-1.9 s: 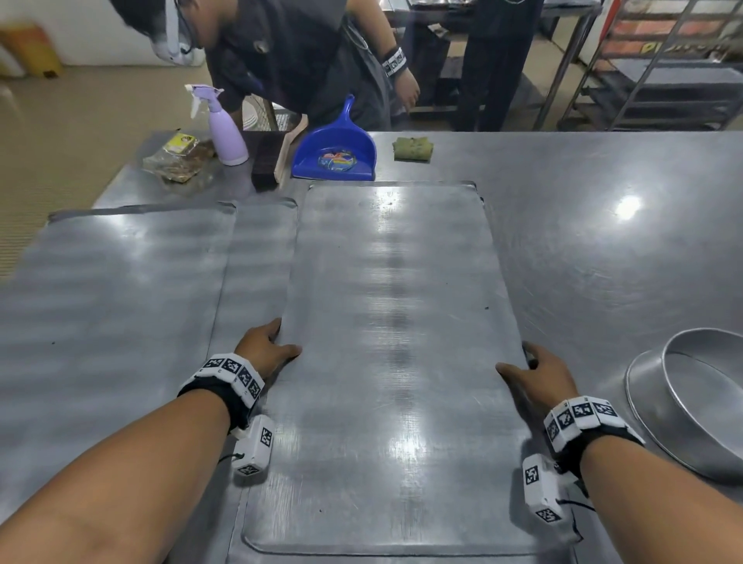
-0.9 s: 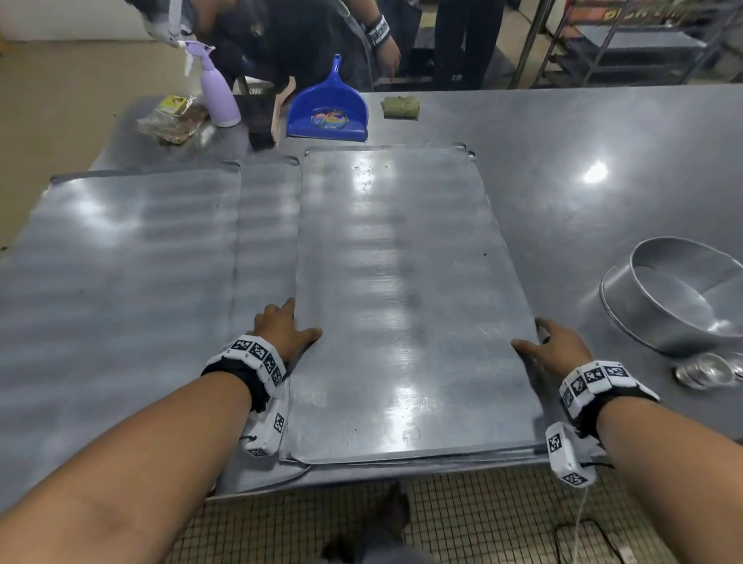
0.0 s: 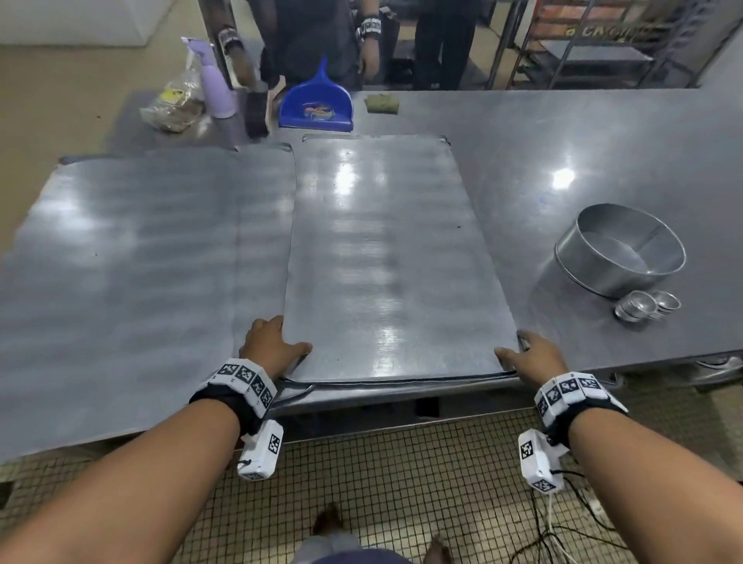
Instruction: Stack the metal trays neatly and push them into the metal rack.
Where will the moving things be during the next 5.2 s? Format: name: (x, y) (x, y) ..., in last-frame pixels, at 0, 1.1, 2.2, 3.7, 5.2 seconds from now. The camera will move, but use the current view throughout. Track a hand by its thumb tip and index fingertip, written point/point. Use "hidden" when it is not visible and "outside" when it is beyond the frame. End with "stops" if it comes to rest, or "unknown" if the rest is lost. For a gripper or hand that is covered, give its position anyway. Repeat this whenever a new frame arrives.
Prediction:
flat metal trays: (385, 241) (414, 247) (427, 251) (443, 329) (457, 339)
left hand: (313, 345)/(293, 336) (325, 366)/(303, 336) (352, 364)/(310, 355) (357, 443)/(332, 418) (348, 392)/(329, 411)
right hand: (495, 350)/(517, 337) (508, 360)/(528, 351) (539, 363)/(550, 356) (560, 405)/(553, 380) (579, 354)/(600, 384)

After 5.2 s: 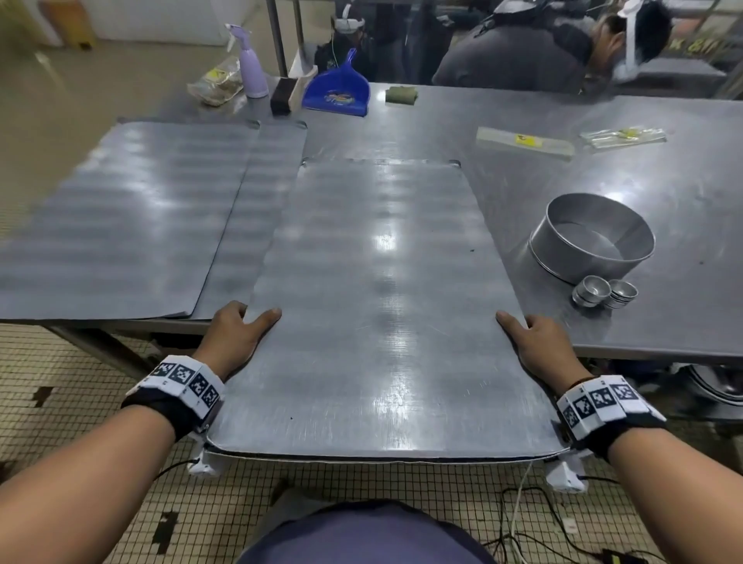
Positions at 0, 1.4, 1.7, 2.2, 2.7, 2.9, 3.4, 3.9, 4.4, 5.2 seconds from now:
flat metal trays: (383, 279) outside outside outside outside outside outside outside outside outside
left hand: (279, 307)/(263, 323) outside outside outside unknown
right hand: (500, 312)/(517, 344) (139, 165)/(193, 178) (58, 218)/(120, 206) outside outside outside outside outside outside outside

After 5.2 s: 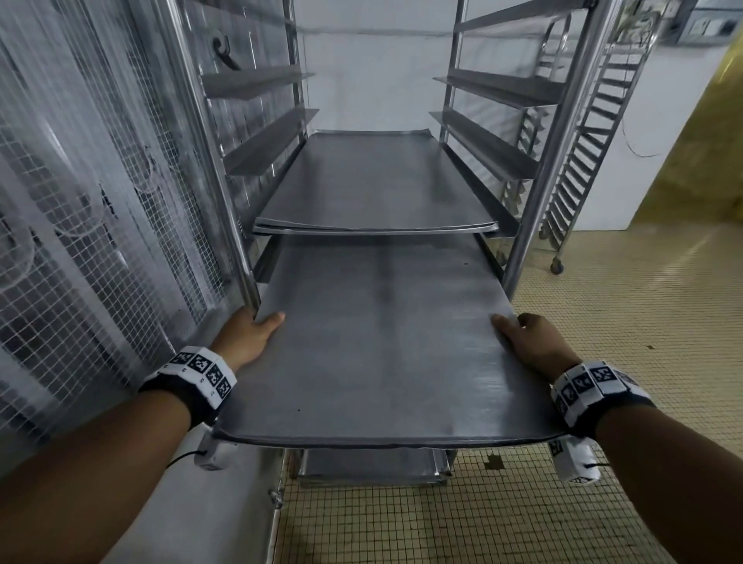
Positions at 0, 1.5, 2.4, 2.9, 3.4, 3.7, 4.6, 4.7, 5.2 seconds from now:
flat metal trays: (383, 298) (380, 281) (396, 277) (387, 261) (377, 253) (374, 250) (375, 256) (375, 256) hidden
left hand: (282, 311)/(278, 319) (278, 305)/(260, 289) (392, 381)/(369, 347) (376, 337)/(365, 319) (372, 301)/(364, 291) (371, 283)/(364, 276) (426, 364)/(413, 361) (467, 397)/(454, 397) outside
right hand: (495, 315)/(508, 337) (487, 305)/(501, 290) (420, 373)/(417, 345) (411, 336)/(411, 319) (403, 297)/(402, 284) (400, 283)/(399, 271) (465, 384)/(465, 386) (514, 425)/(520, 443) outside

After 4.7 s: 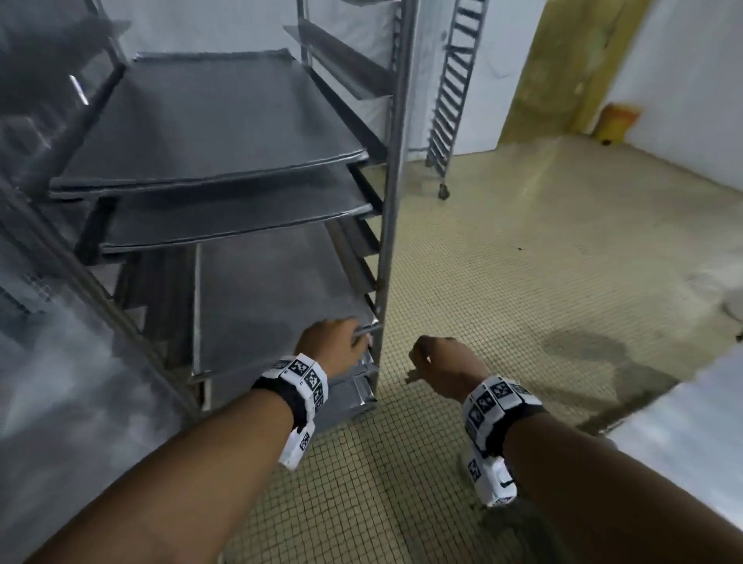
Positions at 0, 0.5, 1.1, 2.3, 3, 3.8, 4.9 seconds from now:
left hand: (364, 333)/(353, 336) (652, 490)/(629, 453) (683, 474)/(662, 439) (738, 421)/(710, 385) outside outside outside/(711, 498)
right hand: (409, 347)/(417, 361) outside outside outside outside outside outside

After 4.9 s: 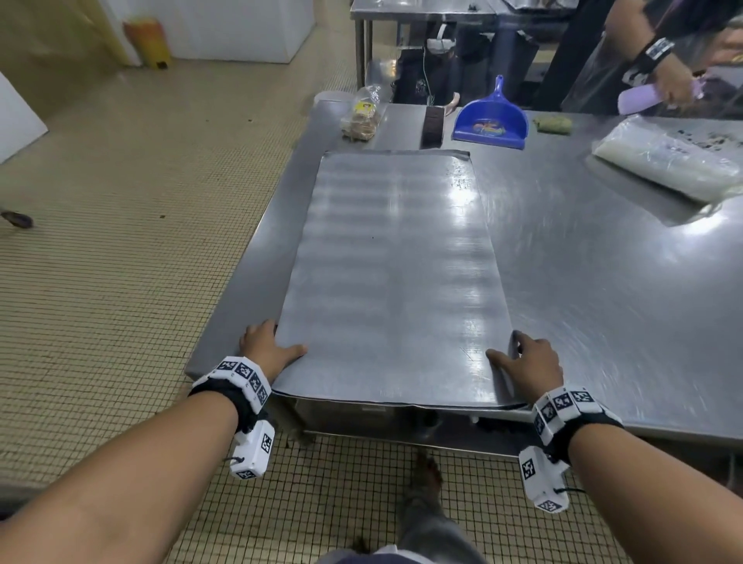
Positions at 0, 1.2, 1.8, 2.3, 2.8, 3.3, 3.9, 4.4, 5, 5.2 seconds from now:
flat metal tray: (395, 258) (395, 301) (393, 314) (394, 332) (395, 348) (401, 348) (439, 301) (458, 294) (373, 334) (329, 354)
left hand: (307, 347)/(280, 331) (292, 448)/(259, 390) (273, 399)/(265, 392) (268, 435)/(265, 411) (266, 426)/(265, 404) (275, 409)/(273, 403) (333, 342)/(313, 352) (369, 365)/(342, 364) (275, 438)/(258, 441) (232, 488)/(212, 491)
right hand: (487, 350)/(509, 346) (497, 446)/(540, 426) (513, 416)/(530, 445) (518, 452)/(530, 430) (534, 445)/(530, 420) (537, 412)/(555, 431) (559, 323)/(571, 346) (572, 300)/(572, 306) (487, 309)/(500, 305) (447, 314)/(455, 311)

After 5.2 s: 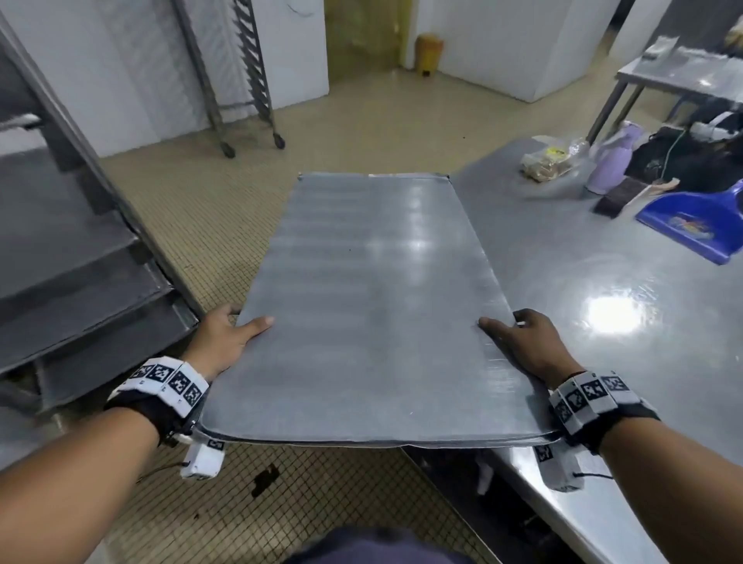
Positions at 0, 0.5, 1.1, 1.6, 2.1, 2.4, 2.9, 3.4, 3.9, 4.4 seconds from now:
flat metal tray: (375, 286) (323, 293) (130, 411) outside outside outside outside outside outside outside
left hand: (271, 318)/(261, 315) (198, 375)/(172, 374) outside outside outside outside outside outside outside outside
right hand: (480, 319)/(493, 328) (449, 291)/(462, 298) (311, 338)/(331, 329) (161, 336)/(204, 334) (94, 308)/(142, 312) (90, 276)/(123, 281) (82, 231)/(109, 235) (68, 214)/(102, 217) (45, 190)/(78, 195) (40, 185)/(70, 187)

